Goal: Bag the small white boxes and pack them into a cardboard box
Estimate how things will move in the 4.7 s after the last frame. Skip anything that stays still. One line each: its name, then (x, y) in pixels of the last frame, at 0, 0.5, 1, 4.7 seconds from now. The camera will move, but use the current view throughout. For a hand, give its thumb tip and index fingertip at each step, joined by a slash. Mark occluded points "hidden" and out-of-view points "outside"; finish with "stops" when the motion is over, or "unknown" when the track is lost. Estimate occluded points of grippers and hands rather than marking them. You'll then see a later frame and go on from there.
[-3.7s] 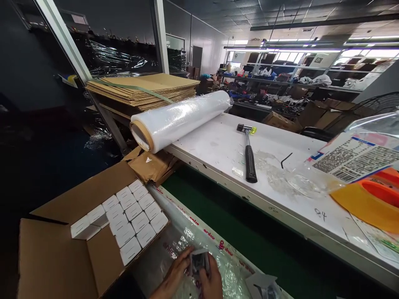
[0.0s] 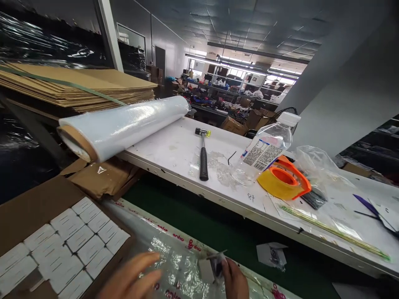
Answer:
small white box: (212, 267) (169, 271) (169, 274) (20, 293)
small white box: (272, 256) (272, 256) (272, 256) (169, 271)
right hand: (221, 257)/(218, 259) (183, 266)/(176, 266) (172, 270)/(174, 261) (179, 270)/(174, 264)

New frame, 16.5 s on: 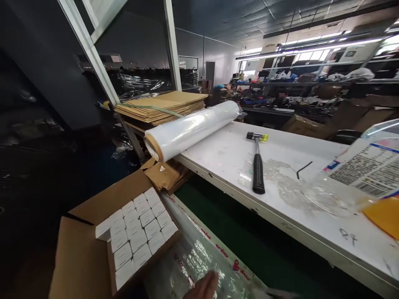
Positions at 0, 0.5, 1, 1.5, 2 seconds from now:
small white box: hidden (203, 280) (205, 288) (205, 283) (206, 287)

